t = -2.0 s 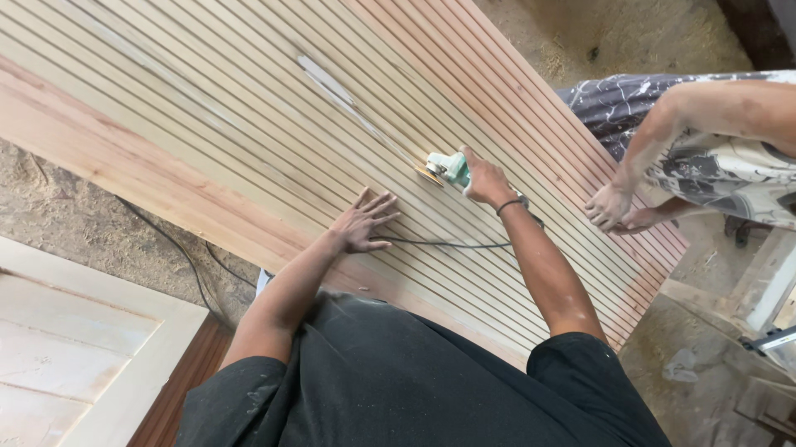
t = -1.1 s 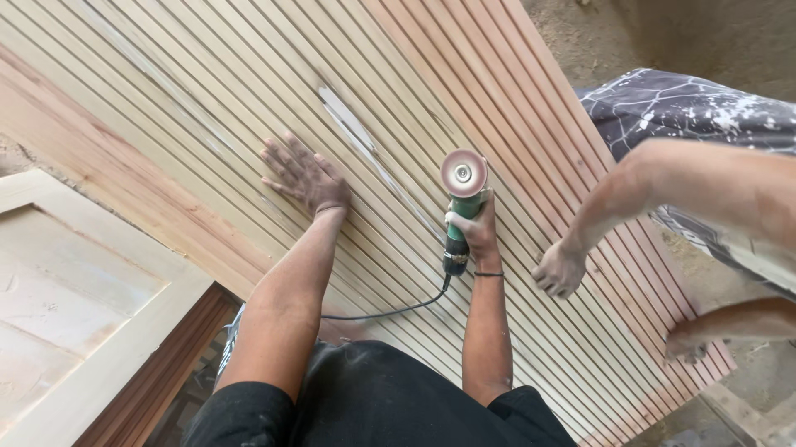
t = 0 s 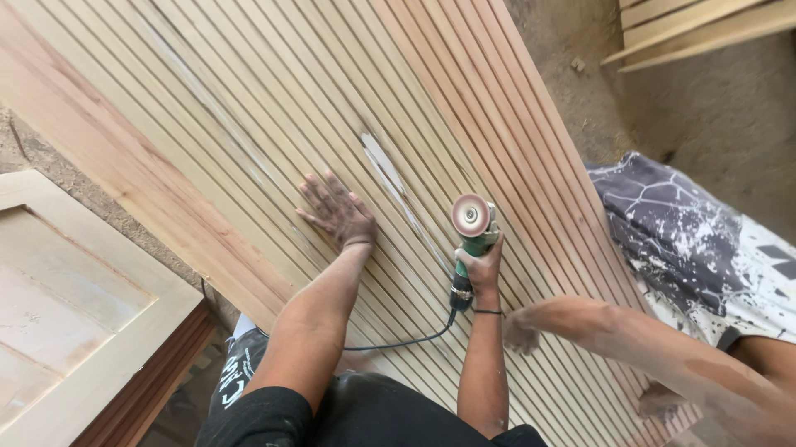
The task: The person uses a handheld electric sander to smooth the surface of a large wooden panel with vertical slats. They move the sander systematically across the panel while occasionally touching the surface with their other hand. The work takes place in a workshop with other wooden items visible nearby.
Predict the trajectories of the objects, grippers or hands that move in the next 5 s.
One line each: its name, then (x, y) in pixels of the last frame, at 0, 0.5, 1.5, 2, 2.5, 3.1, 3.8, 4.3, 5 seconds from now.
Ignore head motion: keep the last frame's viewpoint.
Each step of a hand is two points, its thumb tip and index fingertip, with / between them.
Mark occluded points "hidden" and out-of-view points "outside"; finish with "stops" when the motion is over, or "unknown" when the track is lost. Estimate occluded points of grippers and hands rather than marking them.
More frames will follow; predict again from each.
green handheld disc sander: (473, 242) (424, 154) outside outside outside (362, 41) (445, 165) (419, 76) outside
black power cord: (404, 343) (366, 305) (318, 94) (322, 87) (338, 150) (356, 215) (387, 295) (365, 260) (330, 109)
left hand: (352, 196)/(325, 171) (338, 176)/(314, 142) (264, 95)/(236, 65) (264, 90)/(236, 60) (264, 93)/(237, 64) (261, 92)/(234, 63) (259, 89)/(228, 58) (259, 84)/(229, 54) (263, 91)/(234, 61)
right hand: (457, 251)/(482, 231) (407, 160)/(432, 122) outside outside outside (361, 73)/(377, 15) (449, 190)/(462, 146) (408, 103)/(429, 51) outside

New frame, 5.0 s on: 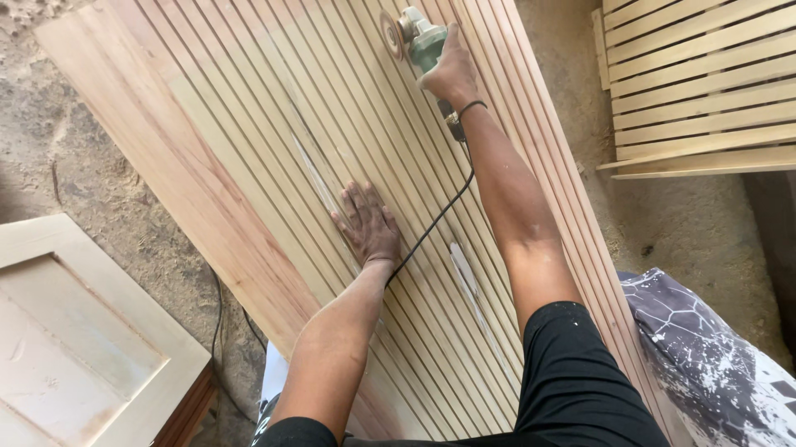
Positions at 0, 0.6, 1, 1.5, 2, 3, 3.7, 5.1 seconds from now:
green handheld disc sander: (427, 52) (444, 93) (485, 183) (526, 261) (555, 326) outside outside (534, 417)
black power cord: (434, 225) (440, 256) (444, 326) (459, 377) (471, 420) outside outside outside
left hand: (384, 208)/(365, 182) (383, 207)/(365, 181) (385, 208)/(364, 182) (389, 211)/(369, 184) (401, 223)/(379, 196) (417, 229)/(395, 198) (408, 411)/(418, 379) outside
right hand: (421, 83)/(455, 21) (442, 120)/(464, 69) (489, 203)/(504, 162) (534, 282)/(539, 244) (562, 347)/(568, 308) outside outside (530, 437)/(554, 410)

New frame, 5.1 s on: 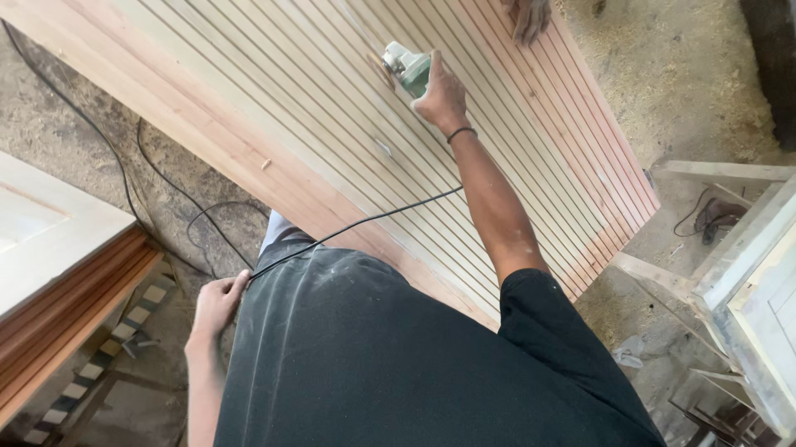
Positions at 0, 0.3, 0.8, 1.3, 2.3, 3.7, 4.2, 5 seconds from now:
green handheld disc sander: (413, 73) (415, 69) (419, 81) (443, 106) (436, 89) (463, 122) (508, 174) (432, 72)
black power cord: (354, 223) (361, 223) (373, 219) (398, 222) (394, 213) (426, 231) (452, 260) (396, 208)
left hand: (246, 275)/(239, 295) (259, 277)/(255, 295) (271, 263)/(264, 279) (308, 240)/(295, 250) (304, 244)/(294, 251) (337, 240)/(320, 254) (367, 263)/(349, 265) (315, 239)/(311, 245)
right hand: (417, 102)/(434, 55) (419, 98)/(433, 52) (427, 107)/(439, 58) (446, 132)/(462, 90) (442, 117)/(452, 72) (477, 144)/(483, 102) (522, 195)/(524, 154) (434, 102)/(448, 51)

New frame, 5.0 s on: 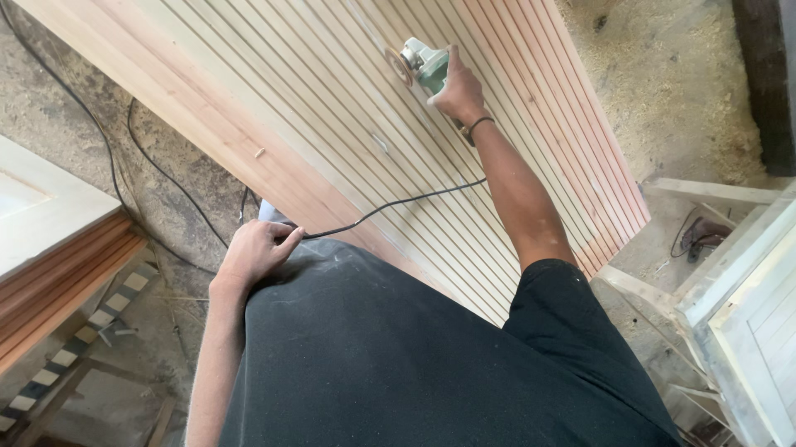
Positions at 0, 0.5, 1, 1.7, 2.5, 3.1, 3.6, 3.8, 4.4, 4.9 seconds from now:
green handheld disc sander: (430, 71) (428, 70) (463, 113) (492, 142) (434, 57) (449, 76) (499, 145) (521, 174) (475, 244) (401, 235)
black power cord: (386, 205) (385, 203) (416, 224) (440, 254) (395, 192) (408, 198) (446, 239) (456, 257) (399, 304) (402, 324)
left hand: (301, 231)/(296, 238) (297, 223)/(290, 231) (329, 223)/(318, 230) (358, 240)/(343, 248) (315, 222)/(299, 236) (321, 219)/(307, 231) (352, 242)/(339, 247) (361, 253)/(351, 250) (324, 279)/(318, 276) (245, 321)/(241, 324)
right hand: (431, 101)/(447, 51) (433, 101)/(447, 50) (477, 132)/(484, 88) (501, 165)/(514, 123) (437, 85)/(452, 32) (462, 99)/(474, 47) (512, 168)/(520, 125) (532, 193)/(538, 153) (463, 253)/(482, 231) (389, 250)/(409, 223)

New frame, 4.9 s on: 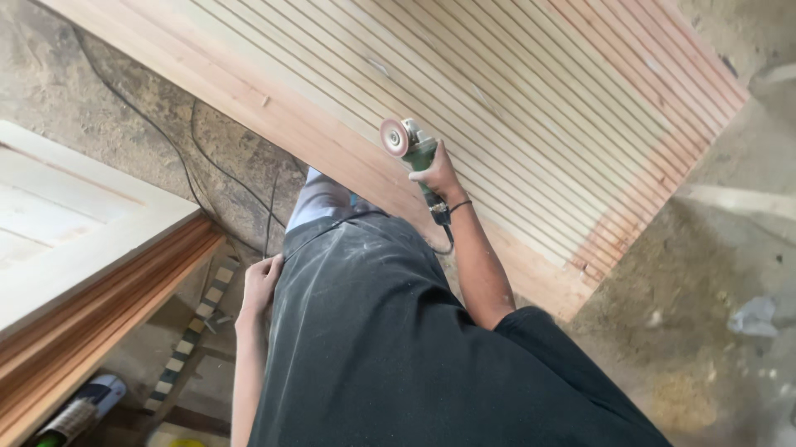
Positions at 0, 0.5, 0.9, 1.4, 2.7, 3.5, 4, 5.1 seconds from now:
green handheld disc sander: (419, 156) (421, 151) (423, 149) (497, 285) (668, 263) (662, 208) (645, 155) (592, 82)
black power cord: (438, 250) (357, 194) (329, 183) (351, 217) (622, 307) (673, 307) (692, 290) (670, 243)
left hand: (279, 256)/(280, 263) (253, 190)/(258, 199) (258, 152)/(254, 161) (293, 141)/(283, 159) (576, 298)/(567, 313) (656, 348)/(654, 361) (643, 340)/(647, 355) (637, 318)/(639, 336)
right hand: (410, 174)/(425, 142) (407, 171)/(442, 133) (410, 164)/(443, 142) (485, 286)/(502, 274) (657, 276)/(654, 267) (663, 221)/(659, 196) (641, 169)/(645, 135) (592, 102)/(600, 57)

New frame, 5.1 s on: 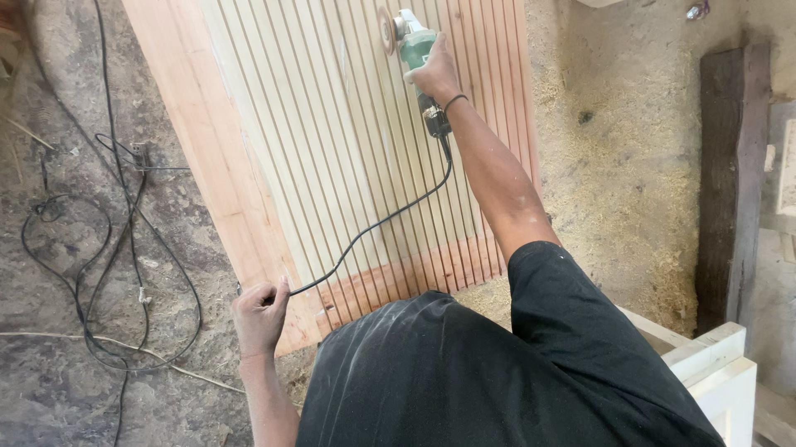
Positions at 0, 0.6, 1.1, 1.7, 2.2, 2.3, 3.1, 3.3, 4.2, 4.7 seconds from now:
green handheld disc sander: (417, 56) (422, 74) (432, 140) (446, 203) (455, 235) (454, 219) (420, 112) (430, 131) (431, 128) (437, 168)
black power cord: (371, 227) (372, 233) (378, 270) (392, 284) (402, 295) (397, 286) (384, 266) (383, 255) (388, 276) (392, 298)
left hand: (283, 279)/(272, 301) (281, 277)/(271, 299) (285, 275)/(272, 296) (302, 284)/(284, 303) (314, 283)/(300, 299) (311, 283)/(294, 300) (298, 293)/(283, 316) (295, 294)/(282, 315) (300, 282)/(289, 299) (304, 287)/(290, 303)
right hand: (407, 75)/(434, 38) (413, 94)/(441, 55) (425, 160)/(454, 124) (441, 224)/(467, 190) (446, 254)/(467, 220) (443, 243)/(465, 211) (408, 113)/(419, 106) (405, 105)/(417, 97) (424, 150)/(457, 104) (432, 190)/(462, 142)

